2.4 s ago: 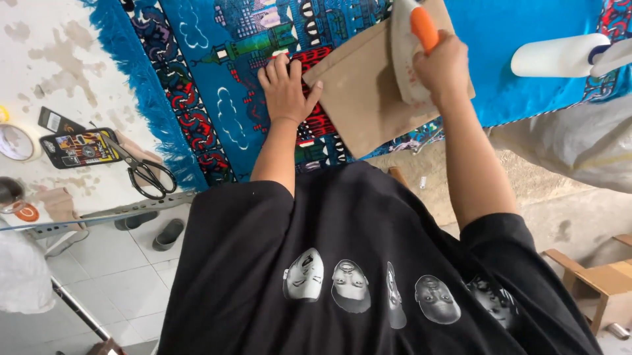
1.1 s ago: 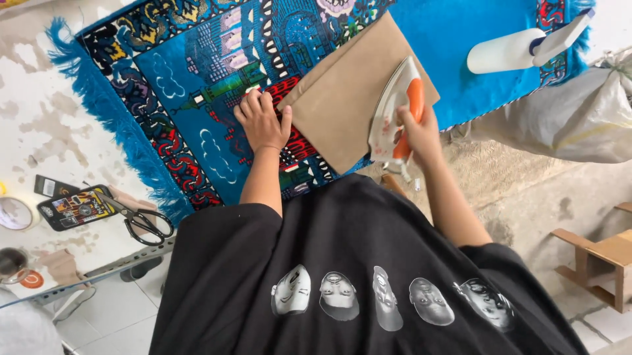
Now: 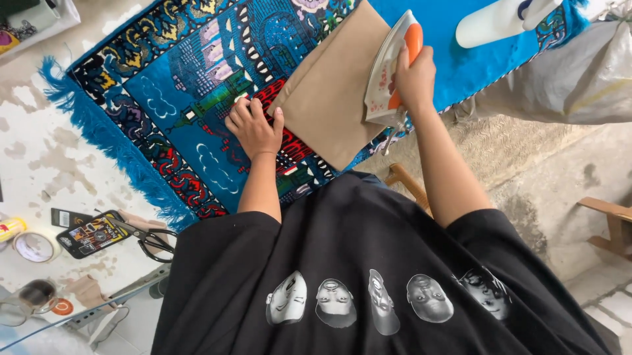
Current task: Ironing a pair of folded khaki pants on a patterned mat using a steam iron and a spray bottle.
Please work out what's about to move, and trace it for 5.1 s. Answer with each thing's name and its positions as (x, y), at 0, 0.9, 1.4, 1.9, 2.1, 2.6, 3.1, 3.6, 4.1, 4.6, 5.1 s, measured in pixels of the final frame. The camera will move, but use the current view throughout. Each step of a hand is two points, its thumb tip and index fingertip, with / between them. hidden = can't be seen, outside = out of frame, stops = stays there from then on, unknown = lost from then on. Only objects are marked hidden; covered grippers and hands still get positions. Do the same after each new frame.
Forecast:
white and orange iron: (393, 71) (383, 101) (412, 97) (361, 91) (376, 56) (387, 84) (374, 97) (386, 34) (392, 103) (430, 118) (400, 112)
left hand: (276, 106)/(259, 104) (279, 108)/(260, 107) (277, 108)/(260, 107) (275, 110)/(260, 108) (272, 108)/(260, 105) (270, 108)/(259, 106) (273, 108)/(260, 107) (279, 106)/(260, 105) (281, 109)/(261, 105) (283, 110)/(262, 102) (284, 91)/(272, 90)
right hand: (405, 45)/(409, 57) (384, 95)/(398, 100) (418, 86)/(430, 94) (356, 92)/(375, 89) (377, 43)/(395, 49) (399, 95)/(406, 86) (384, 115)/(383, 92) (393, 31)/(401, 18) (400, 117)/(410, 110) (441, 121)/(446, 120) (405, 118)/(411, 109)

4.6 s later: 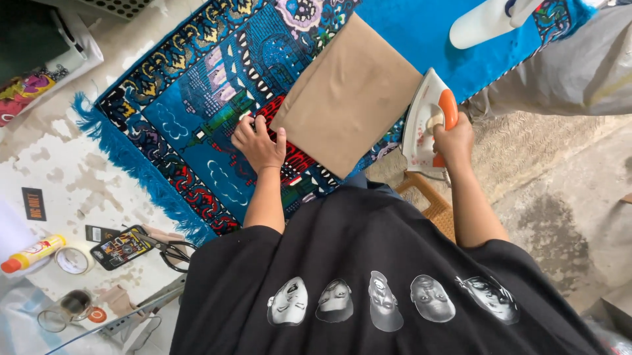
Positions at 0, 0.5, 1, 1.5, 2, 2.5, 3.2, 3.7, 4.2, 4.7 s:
folded khaki pants: (348, 96) (351, 97) (349, 120) stops
white and orange iron: (431, 124) (396, 122) (395, 143) (360, 122) (360, 119) (359, 131) (356, 107) (359, 142) (359, 113) (361, 89)
left hand: (283, 128)/(263, 121) (283, 109)/(273, 109) (311, 145)/(298, 146) (325, 157)/(317, 129) stops
right hand: (442, 126)/(447, 126) (400, 127)/(407, 118) (398, 141)/(404, 137) (364, 116)/(372, 124) (368, 114)/(375, 124) (368, 126)/(375, 137) (362, 101)/(373, 114) (367, 141)/(376, 150) (368, 105)/(375, 119) (369, 73)/(373, 89)

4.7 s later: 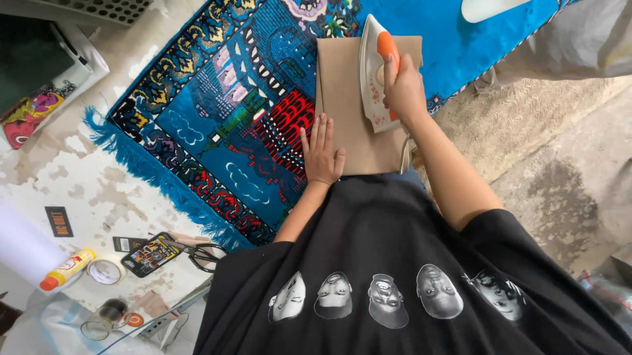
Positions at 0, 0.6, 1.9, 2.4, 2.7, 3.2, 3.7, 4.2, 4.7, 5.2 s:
folded khaki pants: (361, 106) (361, 106) (361, 106) (361, 106) (361, 106) (370, 105) (369, 104) (324, 59) (328, 65) (324, 67)
white and orange iron: (379, 73) (378, 75) (409, 74) (400, 111) (399, 50) (456, 95) (472, 107) (490, 98) (485, 91) (467, 59)
left hand: (343, 148)/(331, 118) (344, 145)/(330, 119) (344, 145)/(331, 118) (348, 146)/(332, 117) (353, 152)/(331, 117) (340, 114)/(314, 107) (356, 123)/(337, 106) (367, 110)/(360, 93) (319, 131)/(297, 134) (323, 128)/(308, 129)
right hand: (388, 56)/(392, 72) (387, 58)/(390, 75) (424, 64)/(425, 81) (413, 104)/(420, 119) (396, 18)/(404, 36) (461, 86)/(470, 99) (476, 104)/(476, 109) (499, 93)/(493, 99) (488, 95)/(499, 101) (454, 74)/(462, 63)

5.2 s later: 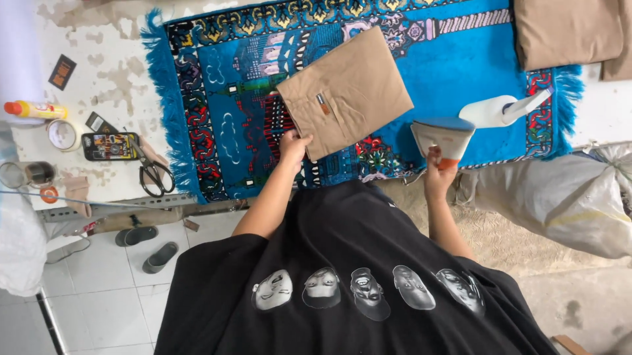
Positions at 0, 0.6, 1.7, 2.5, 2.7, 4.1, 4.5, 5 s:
folded khaki pants: (345, 94) (319, 114) (325, 115) stops
white spray bottle: (501, 111) (501, 111) (450, 248) (357, 216) (348, 212) (335, 219) (347, 206) (313, 198)
left hand: (316, 134)/(305, 129) (286, 155)/(275, 153) (379, 188)/(385, 158) (246, 148)/(237, 127) (241, 158)/(231, 138) stops
right hand: (430, 151)/(439, 146) (501, 145)/(533, 128) (456, 231)/(467, 228) (345, 210)/(351, 201) (337, 206)/(342, 197) (324, 223)/(332, 212) (346, 189)/(355, 184) (303, 195)/(309, 178)

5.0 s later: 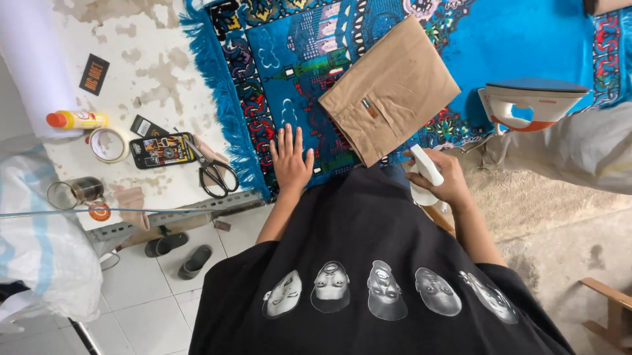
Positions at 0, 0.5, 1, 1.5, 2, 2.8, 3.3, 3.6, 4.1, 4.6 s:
white and orange iron: (530, 105) (530, 105) (530, 105) (530, 105) (530, 105) (530, 105) (530, 105) (532, 100) (432, 114) (420, 118)
white spray bottle: (424, 177) (442, 194) (448, 165) (434, 192) (486, 201) (610, 63) stops
left hand: (311, 148)/(299, 127) (311, 148)/(300, 126) (311, 148)/(299, 126) (311, 148)/(300, 125) (311, 148)/(300, 126) (361, 155)/(357, 165) (370, 156)/(350, 157) (364, 166)/(341, 161) (383, 126)/(368, 105) (382, 130)/(358, 109)
right hand: (405, 175)/(410, 158) (426, 189)/(430, 173) (436, 155)/(445, 145) (419, 194)/(421, 179) (487, 185)/(504, 185) (622, 41)/outside (517, 134)/(557, 110) (507, 111)/(513, 107) (436, 95)/(437, 108) (416, 100)/(421, 110)

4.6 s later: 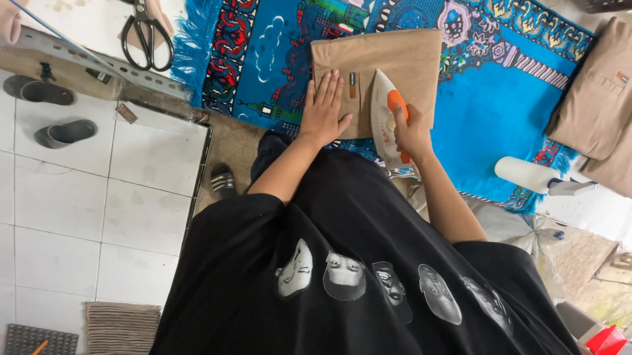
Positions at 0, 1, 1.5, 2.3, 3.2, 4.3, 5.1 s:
white and orange iron: (392, 120) (387, 63) (392, 119) (391, 67) (429, 131) (404, 130) (385, 67)
left hand: (352, 114)/(343, 78) (353, 114)/(340, 79) (356, 105)/(344, 76) (357, 96)/(354, 61) (347, 112)/(346, 76) (247, 48)/(236, 31) (354, 80)/(351, 47)
right hand: (397, 104)/(395, 118) (393, 28)/(392, 47) (395, 100)/(395, 121) (396, 34)/(394, 61) (447, 117)/(443, 126) (406, 119)/(407, 127) (379, 60)/(393, 67)

